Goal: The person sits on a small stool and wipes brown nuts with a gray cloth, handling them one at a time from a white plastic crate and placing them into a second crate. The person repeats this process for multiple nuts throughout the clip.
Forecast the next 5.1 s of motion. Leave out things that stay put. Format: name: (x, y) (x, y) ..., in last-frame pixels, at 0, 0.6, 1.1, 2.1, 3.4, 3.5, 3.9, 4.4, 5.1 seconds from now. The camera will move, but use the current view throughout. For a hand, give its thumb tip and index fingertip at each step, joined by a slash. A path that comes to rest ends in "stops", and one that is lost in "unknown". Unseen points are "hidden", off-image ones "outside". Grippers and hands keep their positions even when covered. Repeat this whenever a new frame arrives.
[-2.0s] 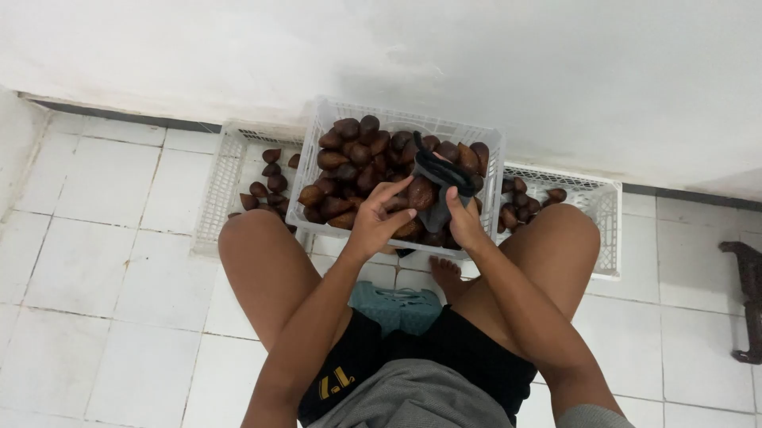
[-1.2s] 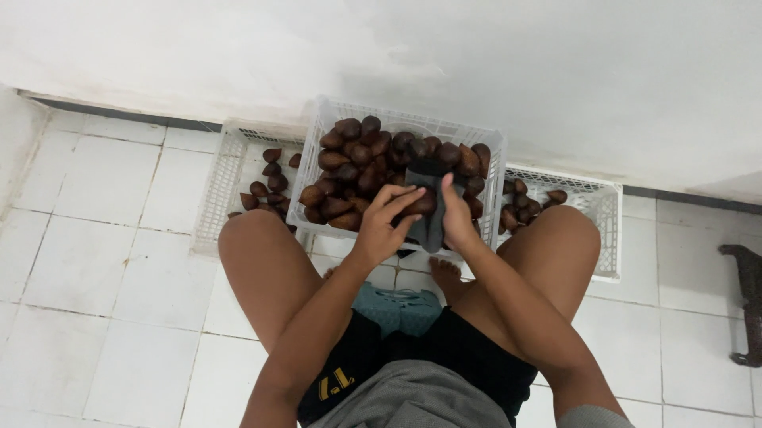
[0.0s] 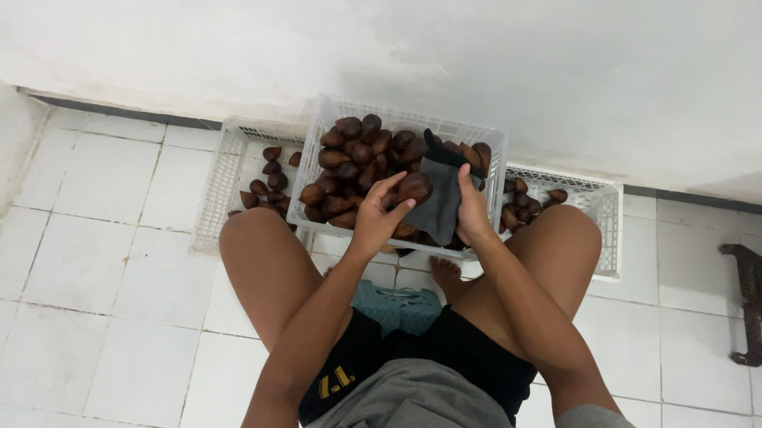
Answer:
left hand: (412, 198)/(404, 171) (410, 196)/(402, 178) (396, 193)/(396, 172) (404, 197)/(400, 175) (409, 203)/(407, 172) stops
right hand: (466, 162)/(441, 175) (451, 171)/(439, 168) (451, 175)/(443, 166) stops

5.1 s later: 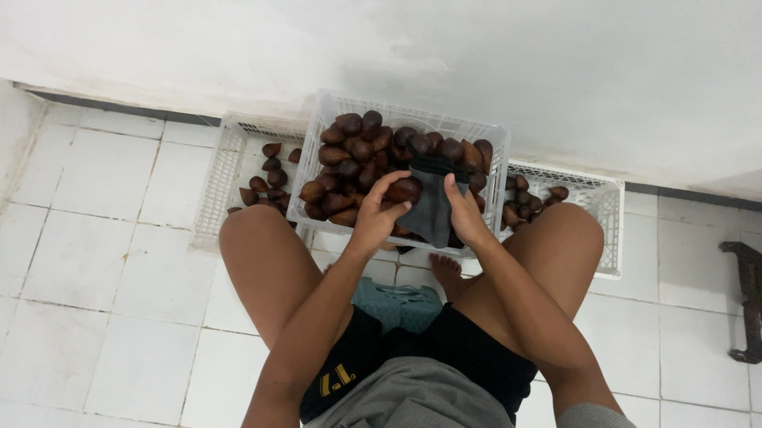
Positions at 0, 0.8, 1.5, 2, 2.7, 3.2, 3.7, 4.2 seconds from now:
gray cloth with black trim: (433, 202) (425, 202) (431, 196) (441, 191) (434, 201) (387, 234) (313, 226) (242, 231)
dark brown nut: (404, 190) (412, 204) (414, 201) (411, 197) (369, 197) (362, 223) (292, 208) (235, 215)
left hand: (410, 202)/(411, 173) (423, 212)/(414, 195) (420, 208)/(415, 192) (413, 205)/(399, 191) (376, 214)/(361, 176) (368, 245)/(345, 215) (183, 201)/(201, 182) (137, 176)/(131, 162)
right hand: (450, 175)/(442, 163) (428, 175)/(430, 176) (431, 177)/(429, 159) (440, 170)/(437, 153) (473, 176)/(436, 180) (375, 223)/(378, 209) (297, 204)/(312, 187) (228, 203)/(239, 213)

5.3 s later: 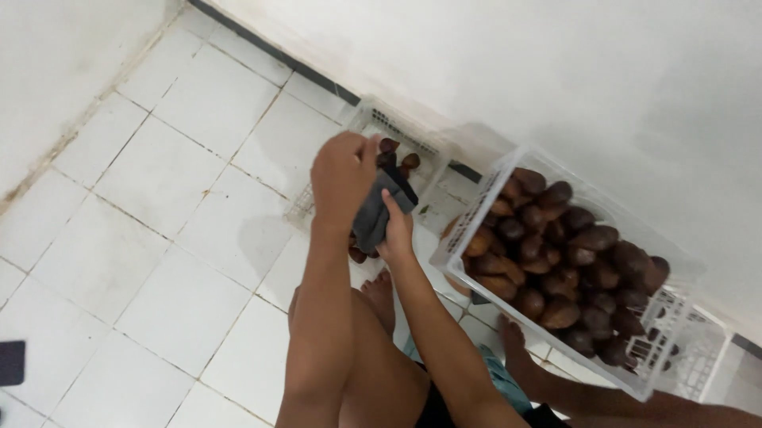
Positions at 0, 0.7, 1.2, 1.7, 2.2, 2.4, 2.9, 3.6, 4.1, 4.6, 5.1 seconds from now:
gray cloth with black trim: (381, 207) (619, 266) outside (761, 323) (757, 332) (755, 331) (753, 328) (761, 335) (710, 310) (634, 291) (722, 331)
pointed reddish-brown nut: hidden hidden hidden hidden hidden hidden hidden hidden (640, 303) (626, 309) (642, 304)
left hand: (376, 139)/(368, 161) (475, 192)/(492, 171) (572, 271)/(556, 285) (575, 283)/(568, 279) (561, 280)/(552, 283) (571, 270)/(567, 275) (576, 260)/(583, 254) (542, 282)/(576, 266) (614, 311)/(656, 280) (623, 325)/(640, 278) (628, 315)/(640, 269)
right hand: (384, 186)/(385, 185) (686, 258)/(685, 268) outside outside outside outside outside outside (757, 327)/(723, 309) (640, 294)/(617, 283) (715, 353)/(724, 300)

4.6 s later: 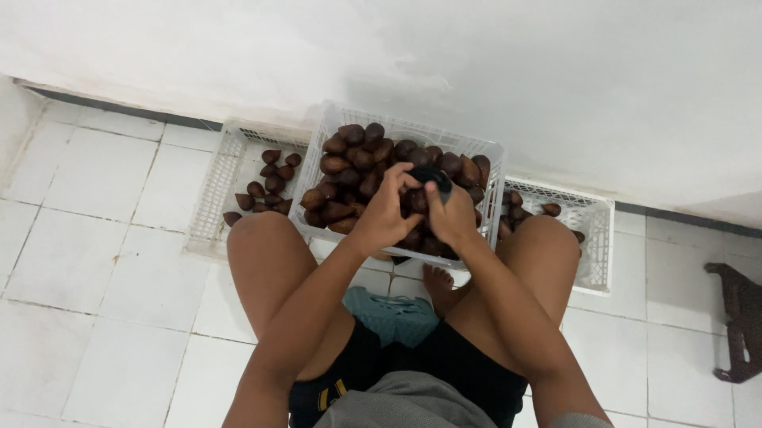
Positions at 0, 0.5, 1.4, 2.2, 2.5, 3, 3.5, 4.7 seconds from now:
gray cloth with black trim: (431, 183) (465, 180) (458, 179) (482, 181) (477, 183) (479, 196) (458, 209) (456, 209)
pointed reddish-brown nut: (417, 197) (417, 186) (415, 170) (438, 200) (437, 203) (424, 196) stops
left hand: (423, 212)/(412, 167) (415, 200)/(399, 158) (412, 179)/(410, 166) (431, 201)/(438, 183) (429, 201)/(444, 185) (428, 194)/(438, 186) (431, 198)/(439, 190) (433, 202)/(433, 192)
right hand: (426, 181)/(425, 183) (458, 197)/(465, 156) (465, 180)/(480, 166) (508, 171)/(498, 174) (482, 173)/(481, 161) (472, 180)/(469, 165) (444, 193)/(441, 186) (446, 191)/(445, 196)

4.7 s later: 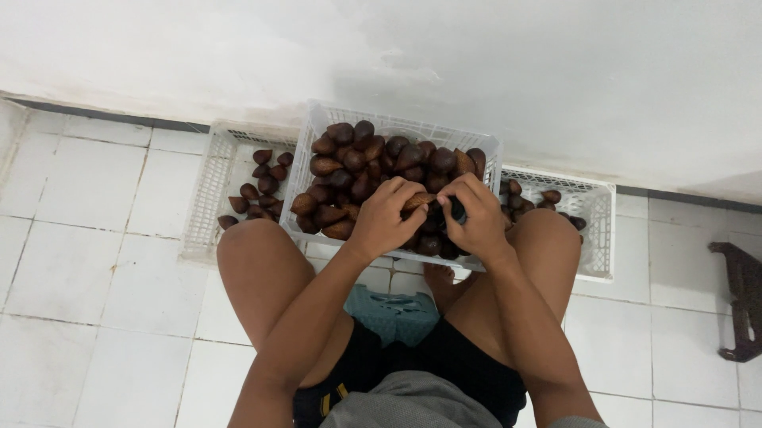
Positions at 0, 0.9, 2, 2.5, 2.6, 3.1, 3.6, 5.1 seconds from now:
gray cloth with black trim: (450, 212) (470, 198) (437, 193) (429, 210) (439, 201) (421, 192) (440, 211) (509, 172)
pointed reddish-brown nut: (419, 202) (403, 187) (419, 196) (425, 196) (431, 189) (403, 196) (430, 202) (421, 201)
left hand: (426, 205)/(426, 193) (406, 187)/(418, 180) (428, 199)/(422, 184) (420, 200)/(432, 191) (424, 198)/(432, 183) (411, 198)/(410, 195) (435, 209)/(436, 192) (415, 209)/(413, 194)
right hand: (439, 193)/(438, 198) (454, 186)/(460, 173) (451, 197)/(439, 163) (425, 147)/(431, 166) (465, 151)/(443, 159) (416, 196)/(412, 168) (454, 153)/(432, 177) (561, 162)/(532, 155)

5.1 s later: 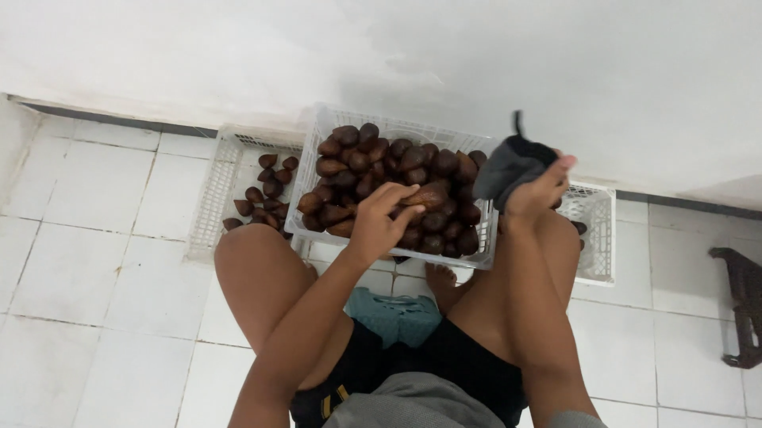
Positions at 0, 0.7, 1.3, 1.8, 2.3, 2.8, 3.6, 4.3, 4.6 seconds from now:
gray cloth with black trim: (512, 169) (446, 182) (455, 198) (501, 174) (442, 198) (487, 173) (454, 194) (438, 194) (445, 213)
pointed reddish-brown nut: (427, 196) (435, 200) (449, 196) (413, 177) (434, 200) (437, 194) (442, 202) (426, 209) (445, 202)
left hand: (421, 204)/(419, 190) (426, 195)/(433, 195) (440, 215)/(445, 180) (413, 189)/(404, 167) (435, 215)/(424, 202) (422, 195)/(427, 195) (433, 211)/(431, 201) (425, 204)/(427, 195) (444, 212)/(434, 189)
right hand: (563, 158)/(535, 152) (473, 179)/(437, 172) (487, 158)/(472, 164) (556, 139)/(525, 139) (483, 172)/(444, 179) (541, 182)/(519, 155) (490, 168)/(452, 175) (444, 194)/(429, 177) (483, 160)/(456, 160)

